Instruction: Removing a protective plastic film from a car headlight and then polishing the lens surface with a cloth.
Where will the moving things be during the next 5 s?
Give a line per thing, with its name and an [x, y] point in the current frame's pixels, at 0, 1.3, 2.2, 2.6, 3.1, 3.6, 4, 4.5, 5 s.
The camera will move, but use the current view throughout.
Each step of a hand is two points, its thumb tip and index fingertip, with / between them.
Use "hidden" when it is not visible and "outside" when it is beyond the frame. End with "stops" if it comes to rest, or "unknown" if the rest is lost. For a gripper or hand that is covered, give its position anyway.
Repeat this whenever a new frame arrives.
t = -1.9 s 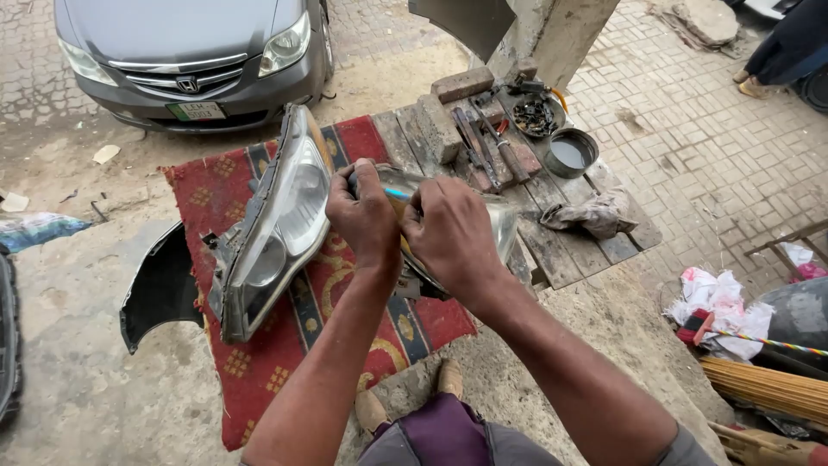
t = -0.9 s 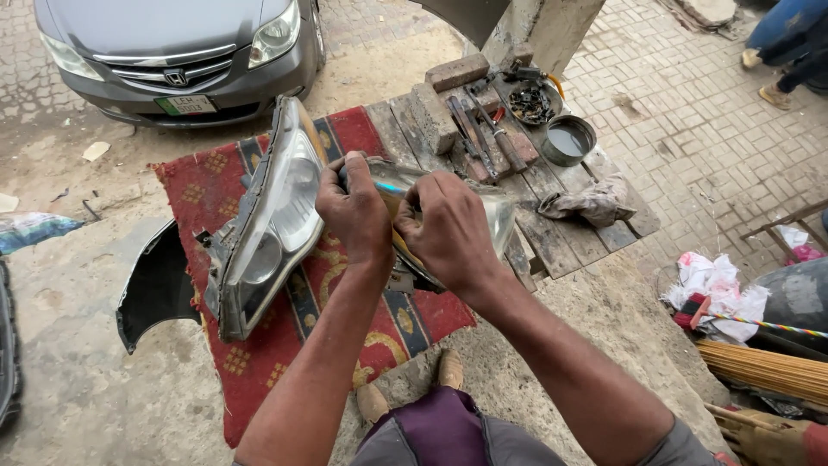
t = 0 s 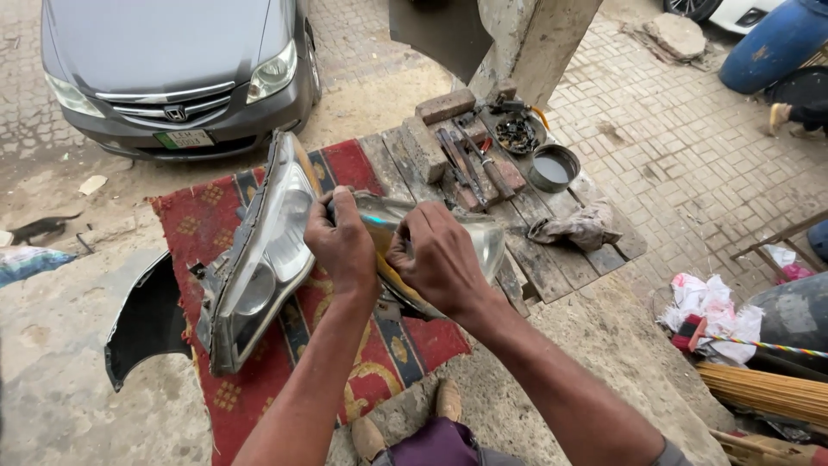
right hand: [403, 236]/[407, 239] [411, 229]/[416, 232] [433, 198]/[440, 211] [424, 212]/[423, 209] [396, 219]/[399, 212] [404, 226]/[407, 216] [395, 228]/[394, 218] [401, 225]/[403, 218] [402, 222]/[402, 215]

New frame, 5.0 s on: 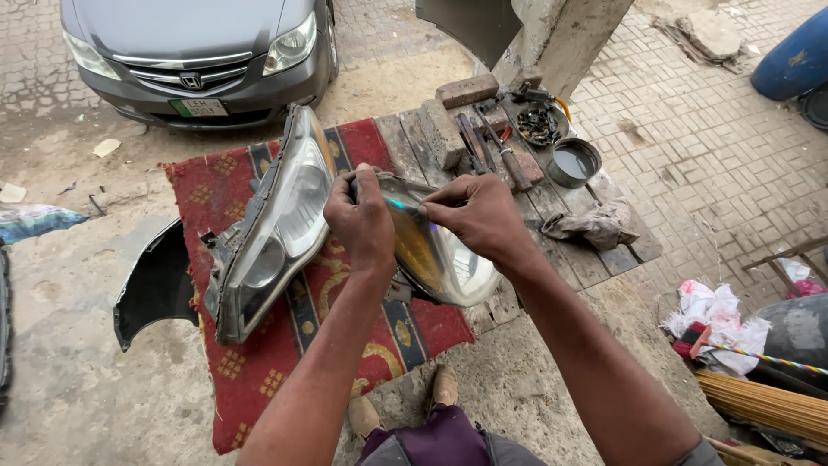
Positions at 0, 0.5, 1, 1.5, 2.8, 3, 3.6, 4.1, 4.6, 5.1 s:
right hand: [420, 204]/[420, 197] [414, 213]/[421, 221] [441, 215]/[433, 201] [426, 220]/[418, 216] [423, 208]/[412, 206] [422, 223]/[414, 218] [418, 226]/[425, 225] [433, 211]/[430, 209] [426, 220]/[418, 218] [419, 220]/[411, 217]

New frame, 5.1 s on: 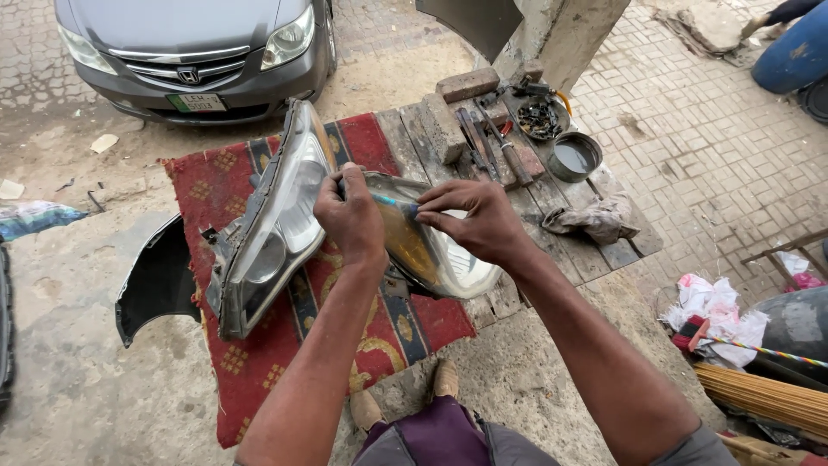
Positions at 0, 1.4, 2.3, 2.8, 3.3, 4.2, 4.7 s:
right hand: [422, 216]/[414, 212] [424, 213]/[416, 212] [425, 218]/[422, 217] [421, 224]/[428, 219] [429, 221]/[429, 216] [427, 218]/[430, 218] [438, 213]/[443, 212]

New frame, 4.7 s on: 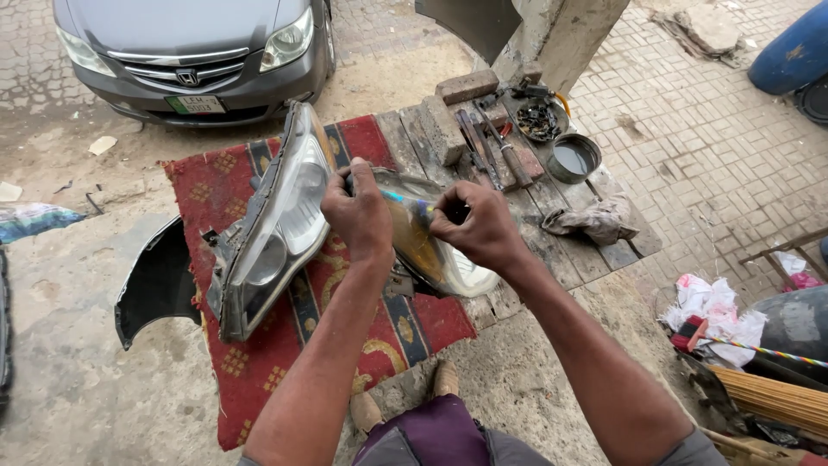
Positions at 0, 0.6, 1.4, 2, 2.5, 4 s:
left hand: [360, 164]/[373, 169] [360, 164]/[372, 169] [356, 169]/[369, 179] [345, 173]/[360, 181] stops
right hand: [438, 215]/[443, 214] [435, 217]/[442, 219] [490, 173]/[496, 174] [509, 205]/[514, 220] [505, 217]/[508, 229] [417, 222]/[413, 221]

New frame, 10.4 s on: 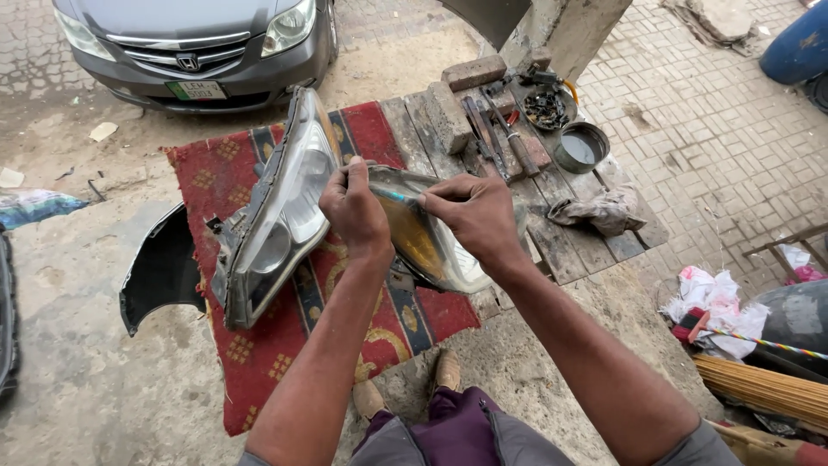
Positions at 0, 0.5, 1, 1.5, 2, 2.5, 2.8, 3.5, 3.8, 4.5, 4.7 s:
cloudy car headlight with amber corner: [435, 230] [436, 231] [411, 249] [408, 271] [425, 260] [421, 257] [413, 246] [405, 238] [409, 234] [407, 245] [402, 248]
small dark piece of sandpaper: hidden hidden hidden hidden hidden hidden hidden hidden [598, 156] [580, 156] [573, 160]
left hand: [356, 165]/[371, 169] [356, 166]/[372, 170] [301, 210]/[309, 212] [280, 304]/[291, 315] [321, 306]/[315, 335] [318, 286]/[315, 304] [306, 260]/[300, 277] [331, 240]/[317, 255] [338, 233]/[323, 256] [337, 247]/[322, 269] [332, 253]/[318, 276]
right hand: [416, 194]/[421, 191] [429, 204]/[425, 194] [522, 214]/[521, 231] [490, 225]/[488, 239] [487, 229]/[488, 236] [496, 224]/[493, 234] [493, 226]/[495, 234] [606, 167]/[607, 169] [589, 170]/[605, 160] [577, 165]/[585, 163] [579, 153]/[584, 154]

